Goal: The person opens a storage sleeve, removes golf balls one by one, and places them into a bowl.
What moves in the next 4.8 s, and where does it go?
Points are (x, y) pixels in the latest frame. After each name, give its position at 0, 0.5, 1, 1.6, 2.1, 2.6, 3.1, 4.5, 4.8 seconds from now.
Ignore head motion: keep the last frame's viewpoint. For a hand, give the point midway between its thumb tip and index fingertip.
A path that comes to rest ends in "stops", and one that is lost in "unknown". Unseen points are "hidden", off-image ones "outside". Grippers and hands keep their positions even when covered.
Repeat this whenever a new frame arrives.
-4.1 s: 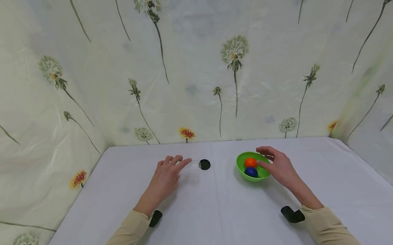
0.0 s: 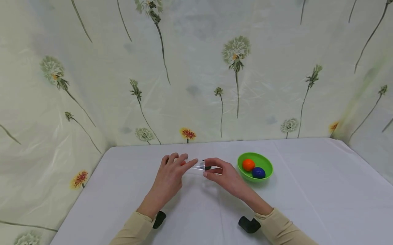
orange golf ball: hidden (198, 168) (206, 168) (211, 169) (214, 167) (222, 163) (231, 160) (257, 156) (260, 158)
right hand: (211, 166) (212, 166) (213, 166) (217, 167) (220, 164) (228, 162) (236, 159) (261, 155) (264, 156)

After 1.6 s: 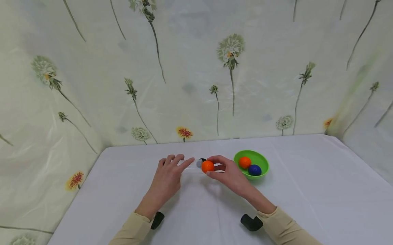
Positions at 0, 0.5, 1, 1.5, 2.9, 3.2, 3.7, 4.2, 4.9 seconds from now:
orange golf ball: (208, 167) (211, 165) (219, 161) (227, 158) (253, 154) (256, 155) (257, 156) (253, 162) (253, 162)
right hand: (214, 165) (217, 162) (224, 160) (232, 156) (257, 152) (260, 153) (260, 155) (262, 155) (258, 153)

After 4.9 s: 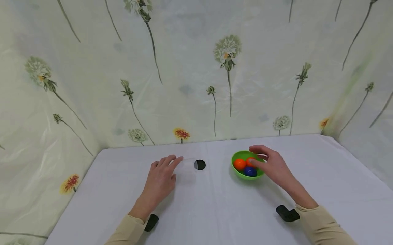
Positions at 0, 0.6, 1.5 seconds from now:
clear plastic storage sleeve: (183, 165) (176, 161) (174, 158)
left hand: (187, 165) (185, 161) (182, 154)
right hand: (255, 154) (248, 152) (240, 155)

